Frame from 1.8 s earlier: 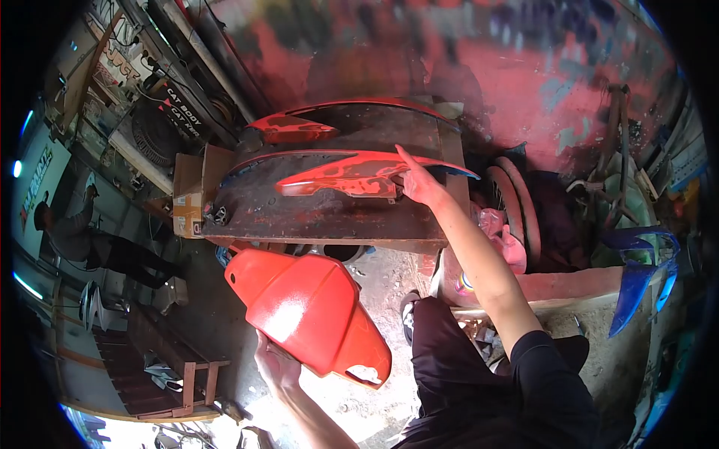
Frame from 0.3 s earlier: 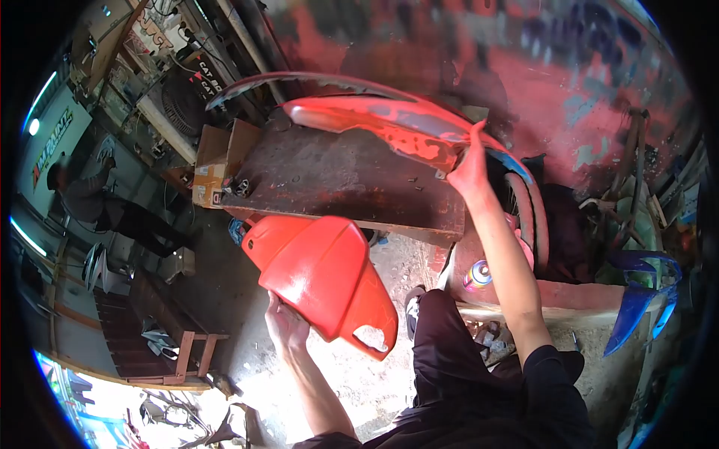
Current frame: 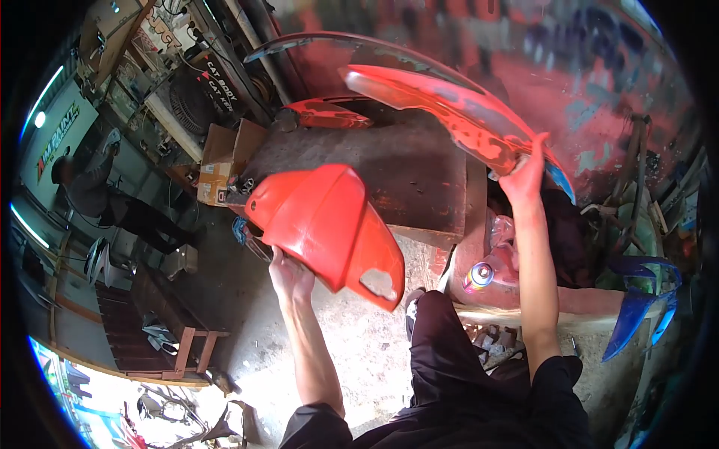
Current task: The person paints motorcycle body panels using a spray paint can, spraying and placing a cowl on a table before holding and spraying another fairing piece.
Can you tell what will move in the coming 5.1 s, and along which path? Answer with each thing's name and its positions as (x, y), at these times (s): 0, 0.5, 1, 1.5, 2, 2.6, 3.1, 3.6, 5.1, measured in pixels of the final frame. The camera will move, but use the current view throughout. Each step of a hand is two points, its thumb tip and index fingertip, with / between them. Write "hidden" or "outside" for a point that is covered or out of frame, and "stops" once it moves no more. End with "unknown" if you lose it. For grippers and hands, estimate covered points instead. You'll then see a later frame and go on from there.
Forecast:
red front cowl: (324, 228) (350, 153) (352, 152) (352, 155) (352, 158) (335, 155) (315, 147) stops
long red forked side fairing: (455, 107) (554, 122) (579, 137) (578, 155) (590, 165) (604, 177) (591, 183) (581, 184) (597, 240)
left hand: (273, 243)/(288, 226) (310, 184)/(317, 165) (321, 183)/(324, 165) (326, 187)/(327, 168) (321, 188)/(325, 170) (307, 182)/(313, 162) (287, 172)/(293, 155) (284, 171)/(290, 154) (491, 148)/(521, 157)
right hand: (546, 135)/(511, 132) (630, 183)/(605, 160) (649, 213)/(630, 190) (645, 226)/(627, 205) (647, 239)/(631, 220) (656, 259)/(642, 236) (649, 256)/(632, 231) (641, 252)/(624, 231) (638, 345)/(630, 318)

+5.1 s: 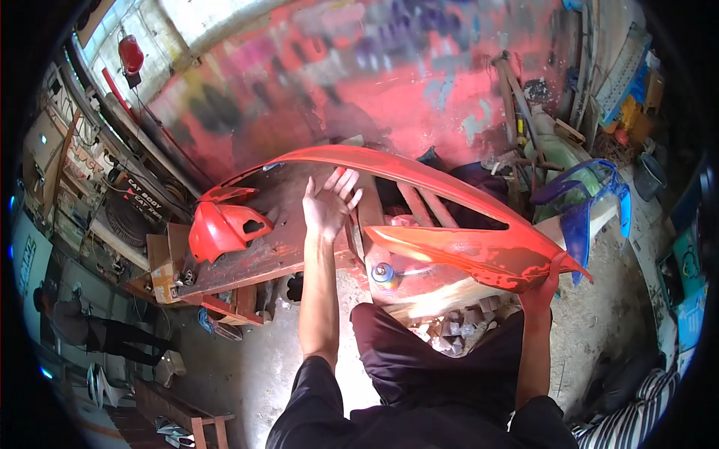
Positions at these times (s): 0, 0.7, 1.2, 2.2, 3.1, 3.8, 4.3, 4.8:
long red forked side fairing: (449, 193) (457, 211) (477, 229) (466, 223) (452, 222) (460, 226) (461, 225) (454, 221)
multicolored spray paint can: (384, 276) (384, 276) (384, 276) (384, 276) (384, 276) (385, 275) (386, 304) (402, 305)
left hand: (311, 177)/(341, 169) (333, 177)/(355, 158) (344, 193)/(360, 177) (362, 245)/(375, 241) (358, 282)/(353, 275) (392, 273)/(370, 264) (371, 288)/(355, 270) (383, 290)/(369, 265)
right hand: (565, 255)/(536, 238) (560, 284)/(543, 259) (594, 278)/(579, 247) (603, 222)/(581, 225) (588, 226)/(571, 229) (577, 224)/(570, 218) (581, 224)/(567, 216) (577, 225)/(563, 216)

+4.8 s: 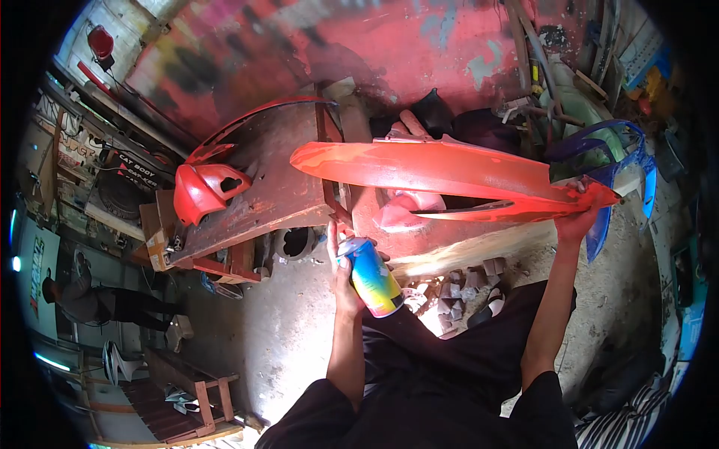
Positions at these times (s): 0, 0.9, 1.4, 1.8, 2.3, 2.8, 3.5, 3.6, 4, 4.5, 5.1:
long red forked side fairing: (449, 172) (452, 172) (454, 173) (455, 174) (459, 177) (466, 177) (473, 180) (477, 180) (478, 181) (478, 182) (470, 178)
multicolored spray paint can: (372, 277) (314, 255) (323, 268) (304, 266) (345, 265) (393, 266) (454, 274) (420, 256) (446, 262) (456, 250) (319, 230)
left hand: (342, 259)/(334, 226) (296, 227)/(281, 220) (307, 240)/(289, 227) (282, 242)/(263, 232) (329, 239)/(303, 228) (382, 237)/(354, 220) (456, 269)/(424, 241) (399, 230)/(363, 213) (440, 242)/(403, 223) (452, 231)/(418, 205) (289, 208)/(270, 206)
right hand: (601, 194)/(585, 180) (597, 194)/(582, 185) (597, 195)/(582, 186) (596, 195)/(582, 187) (597, 196)/(583, 191) stops

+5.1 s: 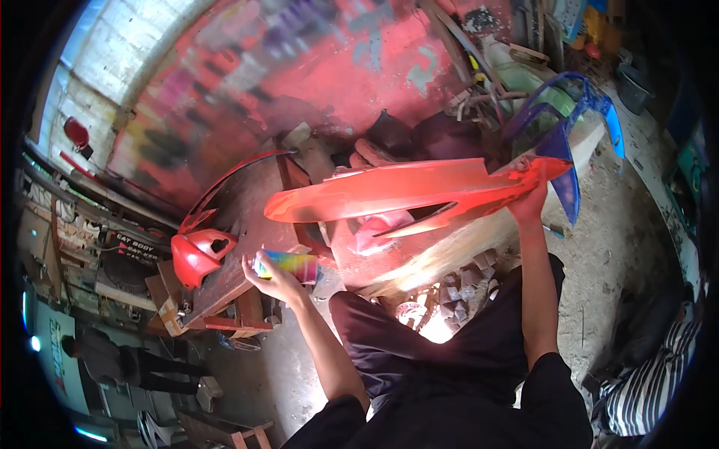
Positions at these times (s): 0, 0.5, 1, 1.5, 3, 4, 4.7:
multicolored spray paint can: (288, 267) (251, 273) (237, 280) (271, 294) (384, 310) (371, 294) (400, 297)
left hand: (260, 254)/(246, 256) (227, 261)/(221, 262) (214, 266)/(209, 267) (243, 277)/(233, 265) (362, 293)/(387, 283) (346, 283)/(374, 278) (409, 291)/(373, 265)

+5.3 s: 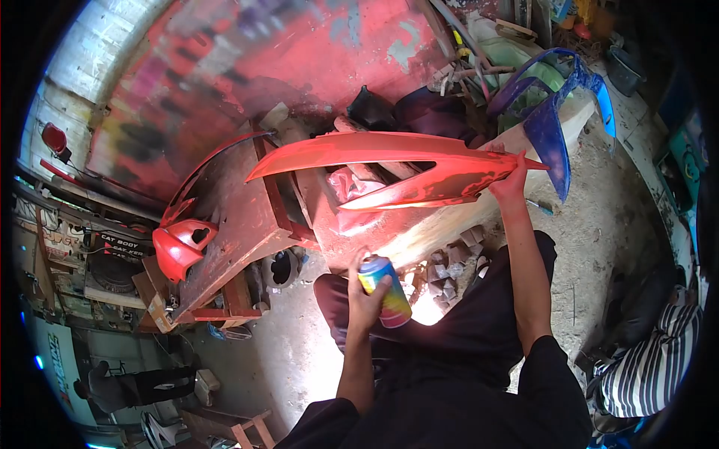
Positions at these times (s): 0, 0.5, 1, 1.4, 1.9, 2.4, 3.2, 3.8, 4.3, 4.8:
multicolored spray paint can: (384, 291) (366, 292) (386, 292) (370, 290) (392, 299) (360, 293) (308, 277) (285, 278) (257, 273) (244, 272)
left hand: (388, 277)/(357, 247) (371, 277)/(341, 261) (394, 287)/(359, 262) (371, 275)/(336, 259) (395, 290)/(359, 269) (360, 290)/(318, 270) (296, 265)/(261, 253) (270, 265)/(238, 261) (232, 267)/(213, 270) (219, 264)/(204, 269)

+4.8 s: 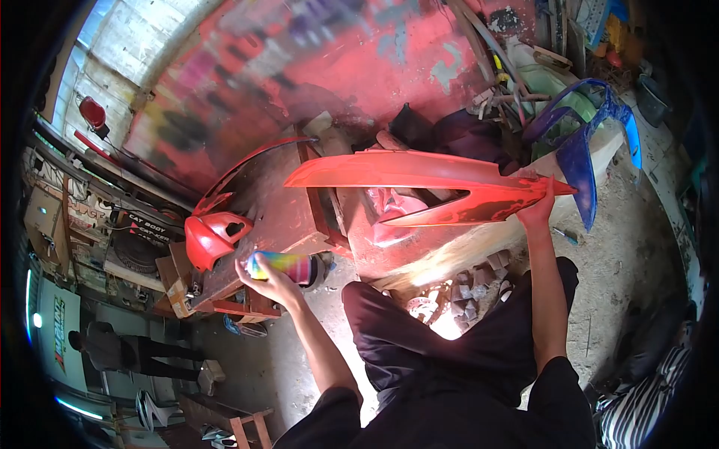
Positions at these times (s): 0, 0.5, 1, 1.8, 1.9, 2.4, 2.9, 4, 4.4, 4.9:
multicolored spray paint can: (281, 267) (271, 261) (282, 257) (329, 260) (321, 260) (320, 254) (321, 246) (366, 288) (372, 295) (382, 305)
left hand: (258, 257)/(240, 259) (248, 250)/(233, 253) (259, 243)/(243, 243) (310, 250)/(282, 248) (299, 250)/(278, 252) (304, 239)/(280, 241) (302, 229)/(277, 231) (350, 268)/(332, 254) (359, 276)/(345, 264) (367, 285)/(359, 275)
right hand: (552, 175)/(533, 174) (553, 175)/(534, 174) (552, 176)/(535, 174) (552, 176)/(537, 178) (552, 175)/(537, 177) (556, 174)/(540, 166) (556, 175)/(541, 166) (555, 171)/(543, 158) (560, 172)/(548, 162) (574, 170)/(556, 164)

